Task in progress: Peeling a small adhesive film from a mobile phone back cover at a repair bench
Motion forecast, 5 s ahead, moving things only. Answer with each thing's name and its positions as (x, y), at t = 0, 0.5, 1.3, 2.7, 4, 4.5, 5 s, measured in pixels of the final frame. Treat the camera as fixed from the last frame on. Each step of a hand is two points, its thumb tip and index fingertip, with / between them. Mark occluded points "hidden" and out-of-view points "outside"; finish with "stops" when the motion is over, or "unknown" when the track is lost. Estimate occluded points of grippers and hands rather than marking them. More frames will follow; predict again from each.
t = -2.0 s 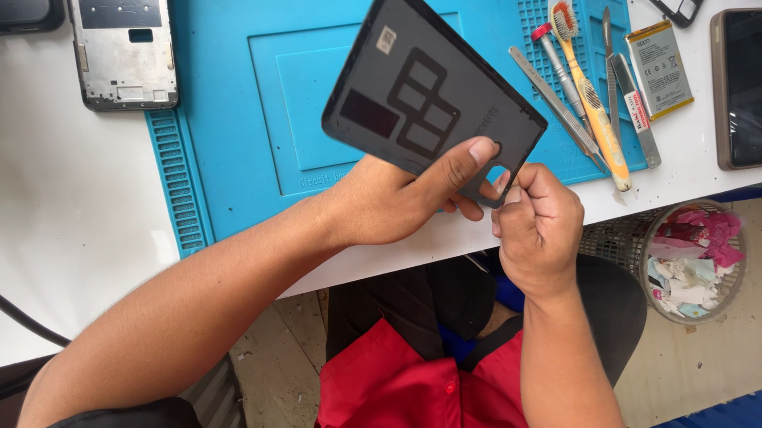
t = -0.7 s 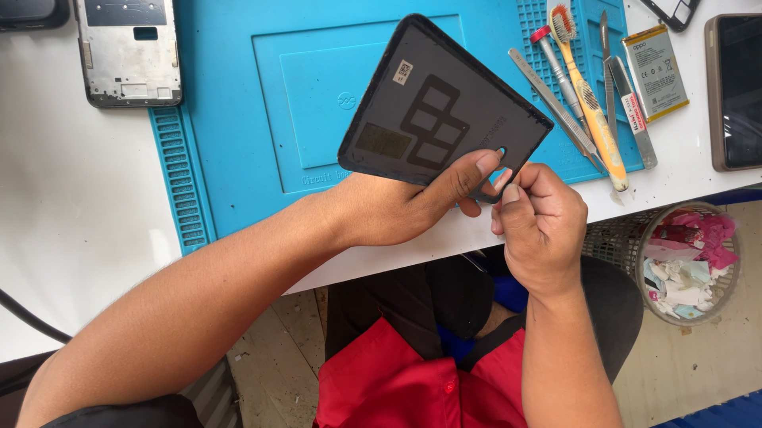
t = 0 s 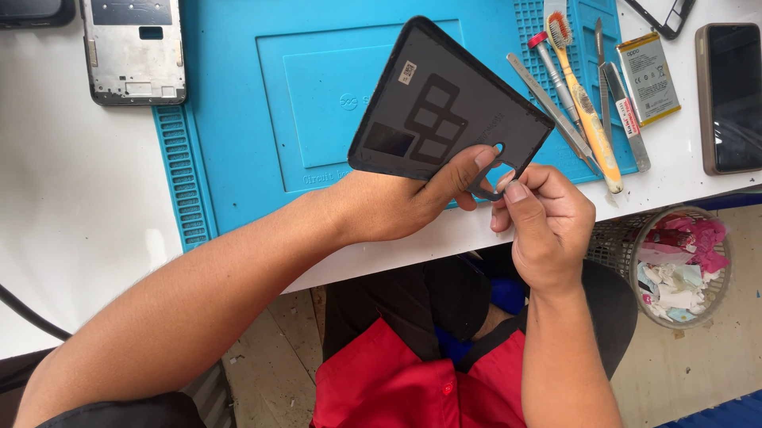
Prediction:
dark gray phone back cover: (449, 114) (452, 132) (444, 113) (450, 127) stops
left hand: (487, 161)/(484, 181) (488, 171)/(490, 187) (486, 156)/(486, 179) (475, 183)/(495, 161) (485, 170)/(490, 193) (485, 173)/(487, 177) (489, 173)/(484, 194)
right hand: (515, 184)/(503, 188) (511, 182)/(504, 201) (515, 182)/(512, 181) (516, 186)/(515, 180) (514, 179)/(503, 191) (515, 177)/(515, 175) (514, 180)/(507, 196)

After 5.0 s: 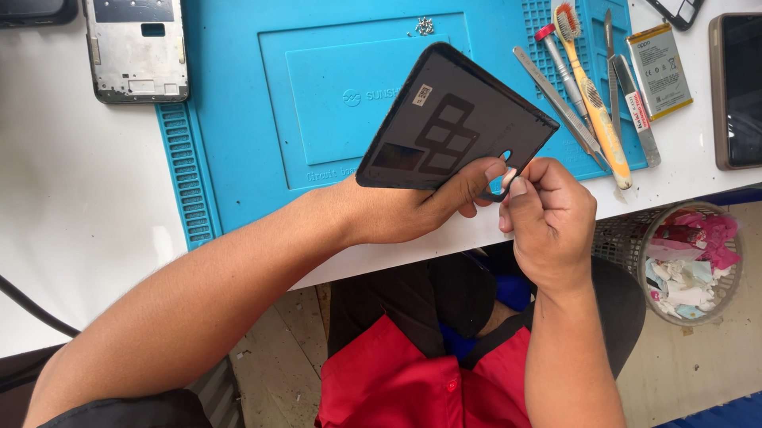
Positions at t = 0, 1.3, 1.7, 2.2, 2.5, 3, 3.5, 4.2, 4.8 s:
dark gray phone back cover: (455, 127) (453, 127) (459, 145) (456, 116) (451, 128) (455, 155) (459, 156) (458, 162) (459, 152)
left hand: (493, 170)/(488, 191) (486, 179)/(499, 165) (491, 175)/(484, 188) (495, 162)/(489, 189) (485, 163)/(498, 162) (494, 172)/(498, 166) (498, 176)/(502, 174) (493, 175)/(497, 170) (489, 157)/(490, 157)
right hand: (519, 177)/(512, 193) (521, 172)/(519, 171) (516, 173)/(512, 184) (535, 177)/(520, 182) (531, 170)/(522, 173) (516, 171)/(509, 175) (520, 171)/(505, 184) (518, 172)/(506, 182) (521, 159)/(518, 159)

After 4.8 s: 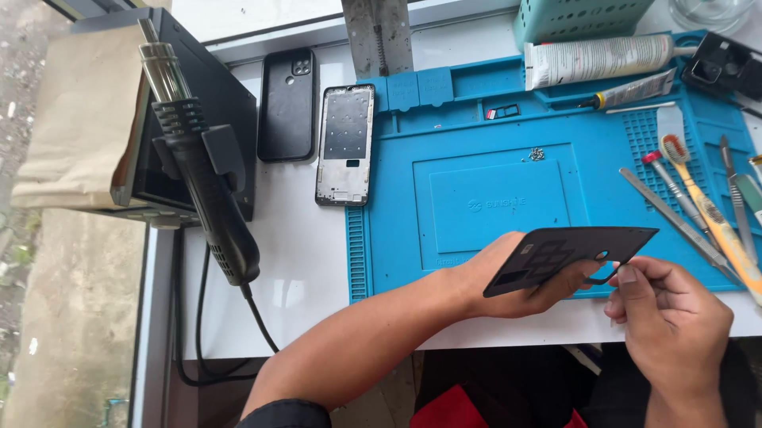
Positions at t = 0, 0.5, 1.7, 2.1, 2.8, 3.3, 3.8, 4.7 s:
dark gray phone back cover: (566, 258) (545, 231) (548, 250) (553, 253) (546, 262) (546, 232) (549, 253) (552, 240)
left hand: (591, 270)/(594, 267) (581, 251)/(593, 249) (586, 266)/(598, 261) (589, 269)/(601, 266) (606, 274)/(593, 285) (602, 246)/(608, 256) (598, 266)/(608, 263) (602, 256)/(613, 272)
right hand: (630, 268)/(628, 267) (610, 251)/(606, 264) (621, 261)/(615, 270) (626, 261)/(617, 267) (629, 254)/(621, 266) (640, 250)/(627, 255) (633, 250)/(628, 260) (653, 263)/(639, 276)

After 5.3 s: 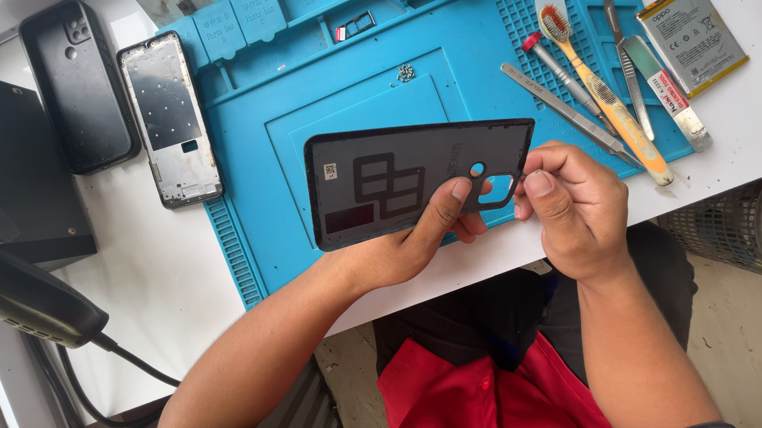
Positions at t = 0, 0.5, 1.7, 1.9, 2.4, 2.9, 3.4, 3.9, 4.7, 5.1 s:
dark gray phone back cover: (418, 178) (423, 186) (426, 189) (425, 187) (421, 185) (425, 198) (431, 202) (426, 190) stops
left hand: (464, 196)/(489, 196) (468, 194)/(489, 202) (469, 197)/(484, 206) (466, 196)/(486, 199) (465, 195)/(467, 237) (468, 208)/(482, 216) (472, 209)/(485, 230) (463, 199)/(487, 200) (469, 197)/(483, 214) (466, 198)/(475, 214)
right hand: (536, 175)/(524, 178) (519, 172)/(520, 195) (505, 183)/(522, 188) (516, 177)/(518, 193) (512, 181)/(515, 196) (515, 183)/(518, 200) (534, 182)/(522, 190) (528, 174)/(523, 173) (531, 168)/(520, 183) (524, 180)/(520, 170)

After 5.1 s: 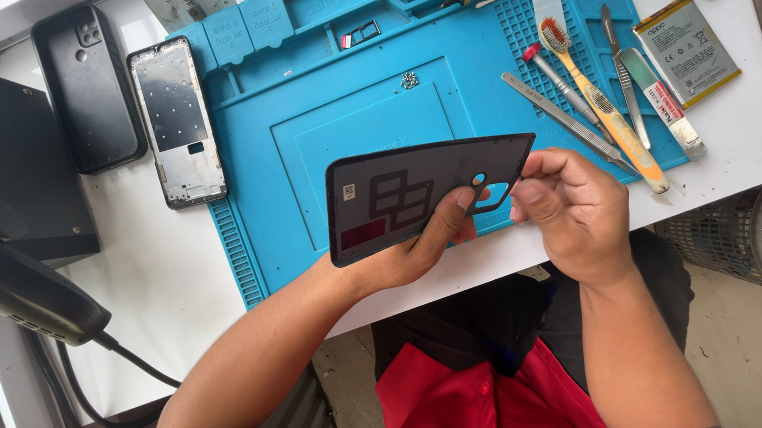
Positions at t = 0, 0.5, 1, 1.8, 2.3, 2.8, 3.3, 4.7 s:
dark gray phone back cover: (429, 193) (437, 213) (428, 197) (437, 210) (438, 215) (434, 205) (437, 217) (439, 219)
left hand: (468, 199)/(477, 216) (470, 228)/(486, 203) (469, 202)/(471, 241) (471, 218)/(479, 233) (475, 220)/(472, 244) (471, 210)/(475, 233) (478, 219)/(480, 232) (478, 225)/(475, 251)
right hand: (525, 184)/(520, 174) (527, 175)/(521, 186) (532, 176)/(521, 175) (522, 185)/(531, 179) (528, 179)/(522, 183) (539, 169)/(522, 176) (524, 176)/(514, 184) (536, 177)/(528, 186)

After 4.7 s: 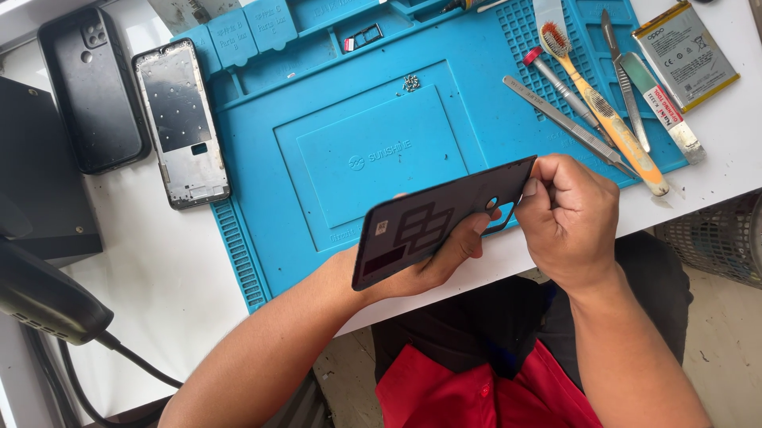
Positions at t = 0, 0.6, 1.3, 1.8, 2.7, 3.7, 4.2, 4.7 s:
dark gray phone back cover: (441, 220) (435, 201) (447, 222) (443, 217) (441, 210) (448, 220) stops
left hand: (479, 225)/(476, 252) (475, 209)/(487, 229) (480, 229)/(484, 232) (477, 223)/(483, 233) (475, 216)/(487, 225) (479, 228)/(477, 244) (479, 223)/(477, 236) (479, 225)/(482, 236)
right hand: (536, 178)/(528, 187) (548, 168)/(532, 176) (537, 174)/(528, 173) (539, 192)/(530, 181) (545, 177)/(535, 195) (540, 174)/(525, 177) (542, 198)/(531, 178) (535, 182)/(527, 184)

